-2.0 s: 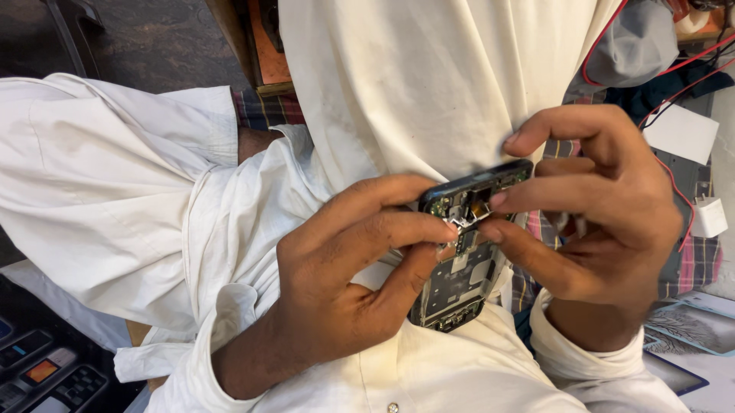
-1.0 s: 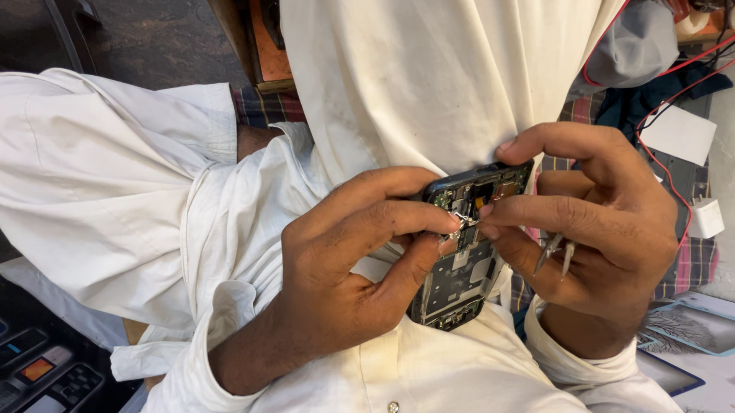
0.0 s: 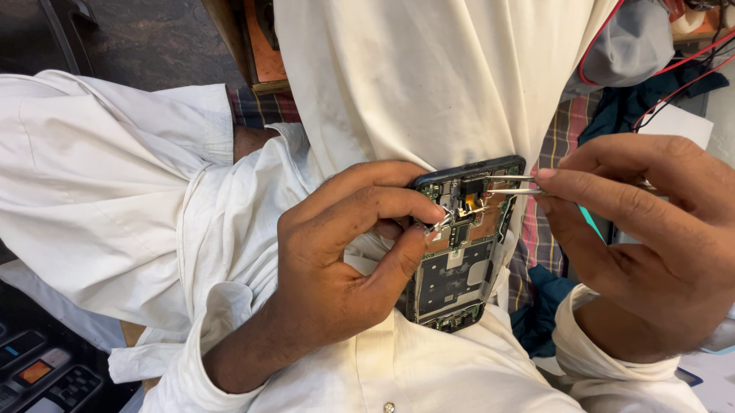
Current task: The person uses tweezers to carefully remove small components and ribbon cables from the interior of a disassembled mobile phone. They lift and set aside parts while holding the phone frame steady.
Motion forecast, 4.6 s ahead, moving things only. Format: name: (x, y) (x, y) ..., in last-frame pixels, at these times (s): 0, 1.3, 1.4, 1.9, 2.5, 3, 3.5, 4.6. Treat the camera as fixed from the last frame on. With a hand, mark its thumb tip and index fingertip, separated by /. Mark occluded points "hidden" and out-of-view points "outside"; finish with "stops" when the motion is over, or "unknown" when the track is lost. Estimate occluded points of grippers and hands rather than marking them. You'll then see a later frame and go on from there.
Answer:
metal tweezers: (526, 185) (594, 177) (576, 206) (527, 216) (511, 232) (512, 244) (542, 232) outside
small black camera module with ribbon cable: (472, 193) (472, 193) (472, 193) (474, 192) (470, 194) (464, 218) (471, 211) outside
left hand: (427, 227)/(433, 209) (424, 222)/(449, 190) (432, 226)/(452, 192) (443, 223)/(444, 197) (436, 226)/(441, 201) (435, 224)/(441, 195) (429, 227)/(441, 193) (412, 213)/(423, 184)
right hand: (552, 191)/(548, 170) (570, 190)/(577, 154) (564, 225)/(571, 179) (481, 209)/(500, 181) (482, 219)/(494, 201) (481, 230)/(493, 212) (495, 220)/(513, 206) outside

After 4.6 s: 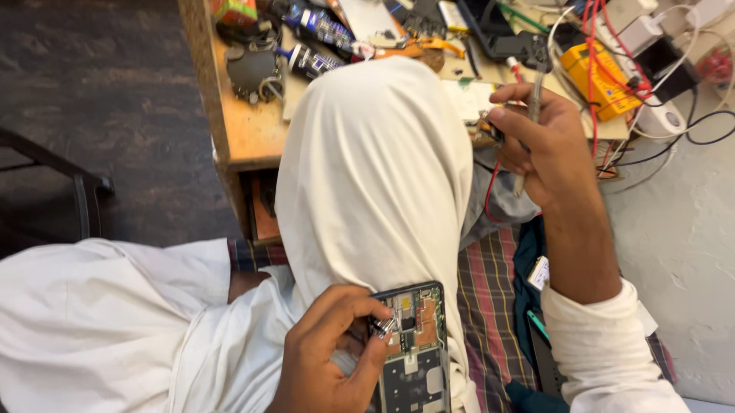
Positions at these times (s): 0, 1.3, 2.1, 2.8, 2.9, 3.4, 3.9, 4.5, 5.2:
disassembled phone frame: (411, 358) (392, 372) (386, 376) (385, 379) (384, 379) (383, 379) (340, 371) (287, 400) (244, 402)
metal tweezers: (529, 128) (497, 250) (416, 346) (413, 336) (407, 338) (416, 339) (413, 325) (340, 356) (303, 367)
left hand: (379, 339)/(384, 314) (364, 352)/(355, 297) (364, 362)/(364, 306) (355, 359)/(365, 312) (356, 360)/(365, 313) (355, 355)/(364, 314) (309, 371)/(324, 294) (206, 394)/(294, 312) outside/(277, 314)
right hand: (496, 116)/(499, 103) (488, 265)/(486, 243) (390, 356)/(396, 327) (411, 344)/(411, 320) (408, 348)/(408, 325) (413, 349)/(413, 327) (411, 347)/(406, 321) (352, 386)/(349, 366) (307, 391)/(304, 377)

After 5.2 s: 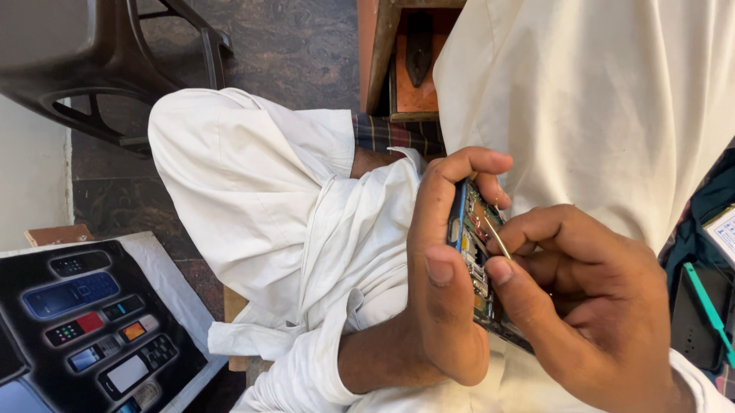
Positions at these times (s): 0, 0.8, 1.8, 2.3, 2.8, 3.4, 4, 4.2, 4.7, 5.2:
disassembled phone frame: (480, 262) (472, 250) (590, 334) (670, 358) (707, 320) (645, 350) (602, 370) (602, 365) (593, 362) (558, 340)
metal tweezers: (498, 243) (495, 235) (705, 312) outside (728, 368) hidden hidden hidden (634, 347) (607, 309)
left hand: (433, 259)/(497, 170) (425, 236)/(484, 174) (600, 280)/(662, 231) (647, 388)/(712, 287) (671, 349)/(727, 297) (677, 281)/(676, 372) (663, 242)/(673, 346) (654, 242)/(636, 352) (653, 230)/(622, 347) (578, 218)/(627, 313)
right hand: (501, 270)/(497, 255) (495, 259)/(497, 244) (683, 342)/(649, 320) (733, 383)/(681, 374) outside/(666, 374) outside/(672, 362) (716, 329)/(663, 346) (695, 334)/(668, 345) (661, 335)/(656, 334) (648, 312)/(623, 292)

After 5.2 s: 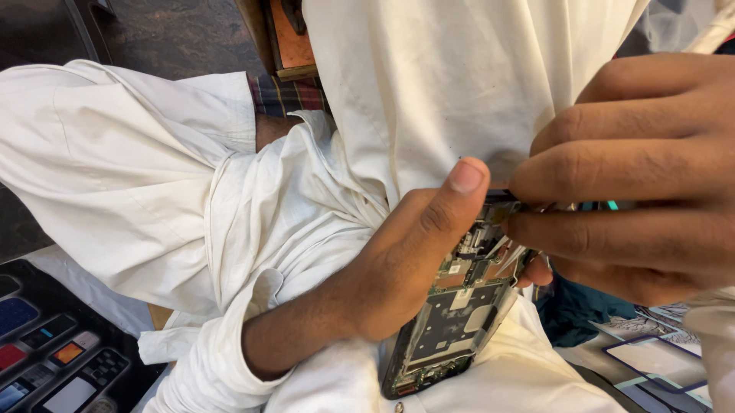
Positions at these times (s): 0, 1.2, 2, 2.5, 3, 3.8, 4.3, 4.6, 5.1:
disassembled phone frame: (459, 298) (437, 222) (411, 218) (400, 214) (395, 203) (390, 201) (382, 202) (390, 211) (422, 242)
metal tweezers: (511, 255) (557, 234) (477, 263) (474, 264) (462, 257) (469, 242) (462, 254) (444, 272) (494, 274)
left hand: (461, 164)/(530, 255) (283, 124)/(450, 85) (231, 167)/(412, 96) (229, 184)/(395, 101) (227, 207)/(378, 104) (234, 222)/(370, 104) (242, 235)/(370, 106) (262, 186)/(400, 103) (297, 139)/(440, 110)
right hand: (549, 251)/(523, 235) (536, 245)/(544, 201) (463, 274)/(460, 239) (456, 271)/(452, 239) (443, 263)/(443, 240) (439, 249)/(446, 207) (439, 243)/(429, 205) (452, 234)/(428, 217) (448, 235)/(457, 215)

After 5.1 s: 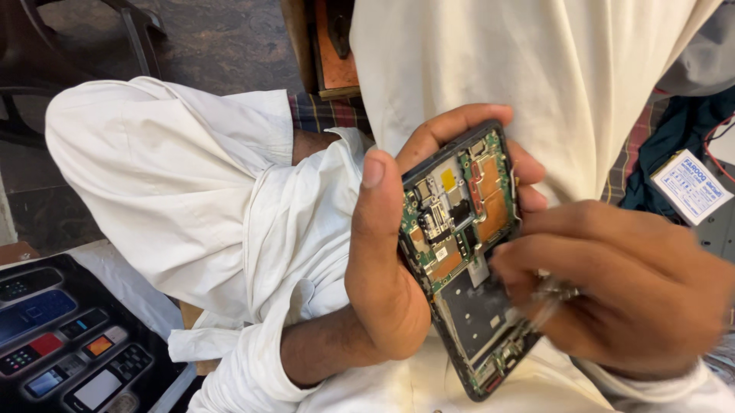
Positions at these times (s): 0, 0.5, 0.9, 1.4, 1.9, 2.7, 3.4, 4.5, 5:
disassembled phone frame: (473, 262) (472, 269) (474, 268) (538, 169) (600, 2) hidden hidden hidden hidden
metal tweezers: (546, 298) (535, 331) (531, 312) hidden hidden outside outside (705, 179) (703, 161)
left hand: (360, 155)/(492, 130) (360, 144)/(500, 141) (379, 135)/(517, 142) outside (516, 84)/outside unknown
right hand: (495, 255)/(507, 236) (504, 297)/(492, 257) (516, 293)/(495, 252) (615, 172)/(597, 131) (601, 109)/outside (704, 85)/outside (593, 152)/(707, 6) (545, 126)/(623, 29) (516, 115)/(593, 32)

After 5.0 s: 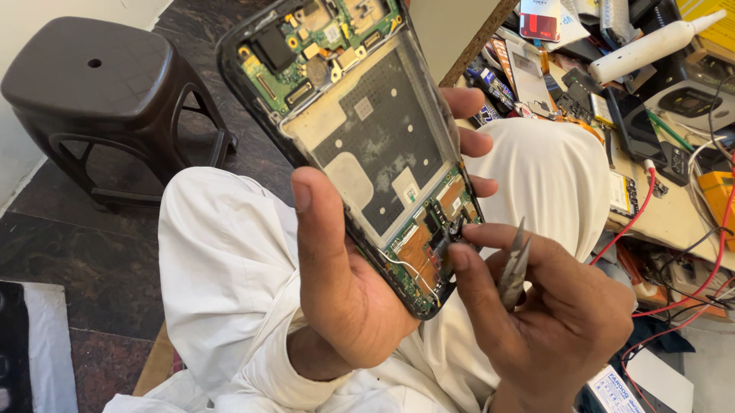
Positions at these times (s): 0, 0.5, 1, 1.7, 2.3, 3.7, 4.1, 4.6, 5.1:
disassembled phone frame: (367, 155) (364, 161) (347, 160) (394, 169) (452, 167) (470, 168) (510, 188) (502, 190) (495, 185)
metal tweezers: (516, 266) (523, 267) (498, 295) (549, 296) (564, 298) (531, 299) (521, 280) (517, 280) (518, 288)
left hand: (283, 181)/(416, 114) (287, 198)/(416, 119) (274, 215)/(393, 124) (296, 151)/(452, 103) (521, 242)/(518, 194) (497, 248)/(490, 230) (515, 236)/(506, 194) (508, 232)/(499, 179) (505, 226)/(496, 177)
right hand: (467, 240)/(488, 224) (472, 239)/(493, 231) (460, 263)/(476, 221) (539, 256)/(513, 246) (555, 254)/(551, 267) (524, 314)/(504, 284) (516, 295)/(507, 294) (510, 292)/(519, 320) (509, 292)/(505, 303)

